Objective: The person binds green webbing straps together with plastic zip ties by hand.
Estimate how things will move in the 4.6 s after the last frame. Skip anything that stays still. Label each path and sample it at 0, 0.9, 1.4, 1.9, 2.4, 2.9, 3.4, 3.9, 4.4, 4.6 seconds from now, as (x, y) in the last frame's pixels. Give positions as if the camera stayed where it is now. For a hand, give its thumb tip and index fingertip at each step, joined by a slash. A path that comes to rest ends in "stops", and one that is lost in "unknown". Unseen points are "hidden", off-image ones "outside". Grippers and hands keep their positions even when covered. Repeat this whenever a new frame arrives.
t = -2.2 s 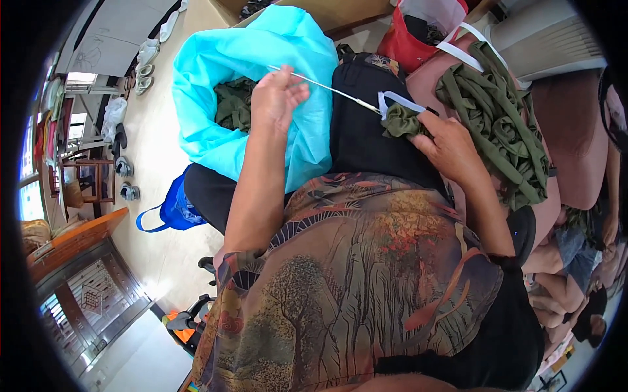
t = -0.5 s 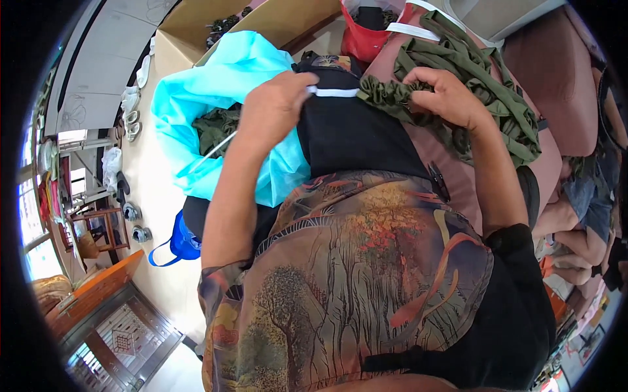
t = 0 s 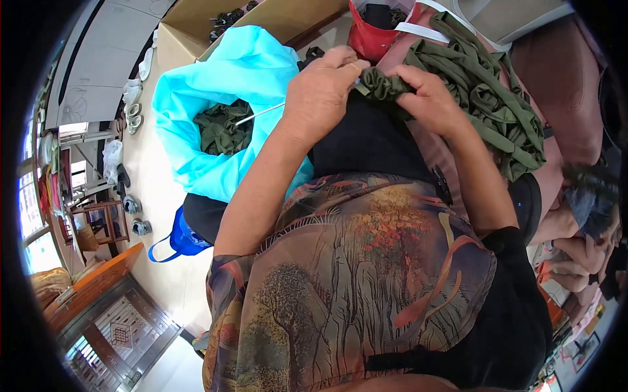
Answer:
thin metal threading rod: (267, 111) (187, 119) hidden hidden hidden hidden hidden hidden hidden hidden
white elastic band: (334, 90) (316, 88) (343, 85) (351, 87) (357, 95) (334, 94) (312, 103) (339, 104) (343, 99) (331, 85)
green fabric strap: (383, 86) (444, 92) (387, 85) (388, 73) (392, 78) (364, 96) (413, 103) (369, 86) (367, 83) (364, 78)
left hand: (358, 82)/(364, 68) (193, 119)/(192, 115) (336, 88)/(354, 70) (353, 87)/(367, 82) (366, 91)/(376, 85) (334, 95)/(336, 99) (237, 118)/(241, 121) (350, 98)/(350, 80) (345, 99)/(346, 93) (337, 86)/(339, 81)
right hand: (399, 100)/(386, 80) (450, 103)/(446, 95) (391, 92)/(388, 84) (390, 73)/(376, 59) (394, 76)/(386, 63) (381, 101)/(369, 87) (419, 105)/(415, 97) (385, 100)/(364, 64) (396, 94)/(380, 77) (397, 106)/(390, 92)

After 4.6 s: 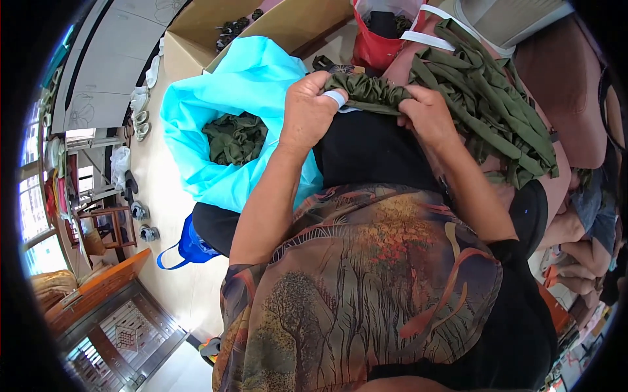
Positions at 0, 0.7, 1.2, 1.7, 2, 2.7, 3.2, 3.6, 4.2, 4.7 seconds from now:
thin metal threading rod: hidden hidden (259, 145) hidden hidden hidden hidden (259, 158) (302, 167) hidden
white elastic band: (337, 99) (336, 108) (346, 106) (345, 95) (356, 120) (343, 109) (361, 122) (360, 130) (387, 147) (372, 126)
green fabric strap: (369, 91) (361, 99) (364, 89) (369, 105) (370, 106) (398, 119) (412, 126) (418, 128) (415, 145) (425, 132)
left hand: (342, 100)/(345, 95) (335, 102)/(341, 96) (355, 98)/(354, 86) (352, 94)/(346, 87) (361, 113)/(358, 103) (313, 122)/(312, 123) (331, 124)/(327, 129) (334, 113)/(336, 107) (389, 142)/(388, 143) (352, 129)/(355, 132)
right hand: (402, 118)/(395, 104) (397, 106)/(389, 88) (387, 91)/(385, 81) (396, 106)/(394, 97) (389, 88)/(378, 73) (407, 105)/(403, 98) (408, 134)/(405, 118) (411, 137)/(410, 119) (409, 151)/(408, 134) (422, 131)/(423, 127)

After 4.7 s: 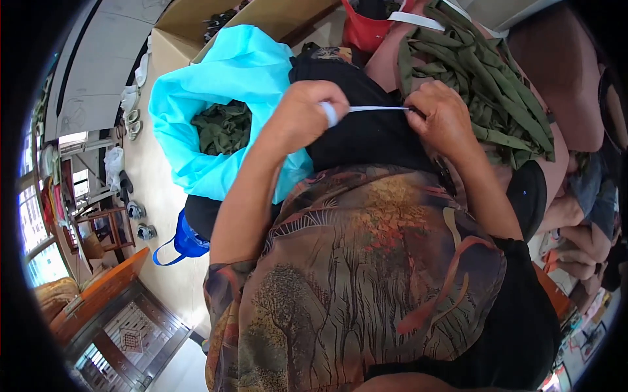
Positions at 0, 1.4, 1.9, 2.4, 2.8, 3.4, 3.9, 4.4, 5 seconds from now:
thin metal threading rod: hidden (253, 127) (288, 114) (300, 124) (291, 119) (307, 110) (291, 123) (326, 84) (453, 71)
white elastic band: (361, 109) (391, 135) (401, 138) (394, 144) (394, 134) (402, 128) (395, 138) (356, 122) hidden
green fabric strap: (416, 111) (439, 148) stops
left hand: (340, 111)/(343, 115) (341, 127)/(357, 108) (359, 123)/(378, 109) (361, 121)/(371, 112) (363, 114)/(371, 107) (373, 107)/(379, 100) (363, 118)/(365, 112) (414, 149)/(414, 143) (453, 141)/(469, 126)
right hand: (414, 113)/(414, 108) (463, 103)/(462, 93) (519, 169)/(518, 169) unknown

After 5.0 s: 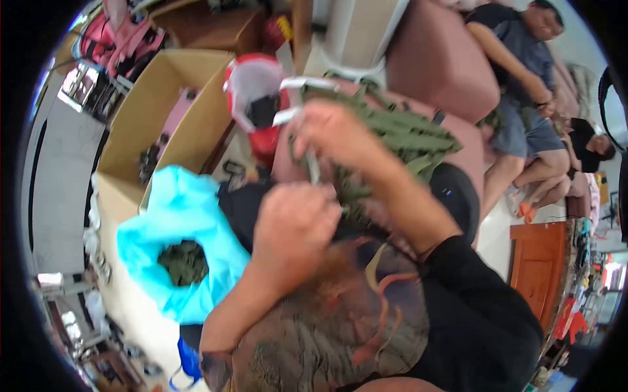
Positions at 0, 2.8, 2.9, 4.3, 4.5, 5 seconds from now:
thin metal threading rod: (312, 167) (328, 109) (347, 97) (347, 135) (337, 181) (273, 159)
white elastic band: hidden (316, 214) (314, 212) (332, 208) (324, 210) (326, 212)
green fabric strap: hidden (226, 224) (225, 223) (220, 240) (232, 248) (226, 223)
left hand: (328, 223)/(334, 206) (176, 263)/(180, 262) (178, 260)/(182, 259) (171, 257)/(175, 248) (180, 265)/(184, 260) (187, 268)/(188, 262)
right hand: (303, 134)/(292, 133) (327, 141)/(319, 134) (345, 125)/(336, 120) (345, 176)/(335, 166) (351, 199)/(340, 193) (292, 183)/(287, 178)

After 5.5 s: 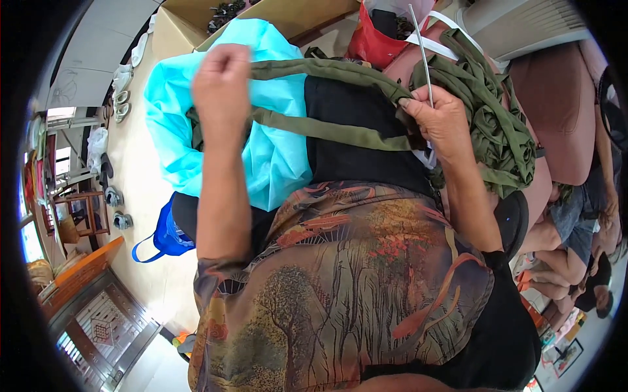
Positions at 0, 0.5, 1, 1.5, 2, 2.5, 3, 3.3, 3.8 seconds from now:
thin metal threading rod: (424, 61) (395, 74) (397, 66) (406, 57) (407, 113) (401, 113) (416, 124) (406, 138) (388, 118)
white elastic band: (427, 157) (418, 170) (417, 166) (421, 157) stops
green fabric strap: (319, 69) (309, 85) (315, 77) (314, 70) (310, 56) (308, 65) (325, 77) (325, 79) (308, 79)
left hand: (256, 60)/(259, 62) (358, 98)/(362, 108) (368, 104)/(368, 88) (362, 101)/(357, 72) (353, 85)/(343, 60) (365, 95)/(357, 68) (404, 133)/(404, 117) (357, 93)/(360, 93) (323, 82)/(328, 83)
right hand: (406, 106)/(411, 104) (386, 124)/(387, 125) (387, 111)/(386, 114) (412, 106)/(401, 100) (441, 152)/(428, 142) (435, 148)/(425, 137) (420, 134)/(415, 114) (418, 137)/(413, 120) (425, 148)/(419, 136)

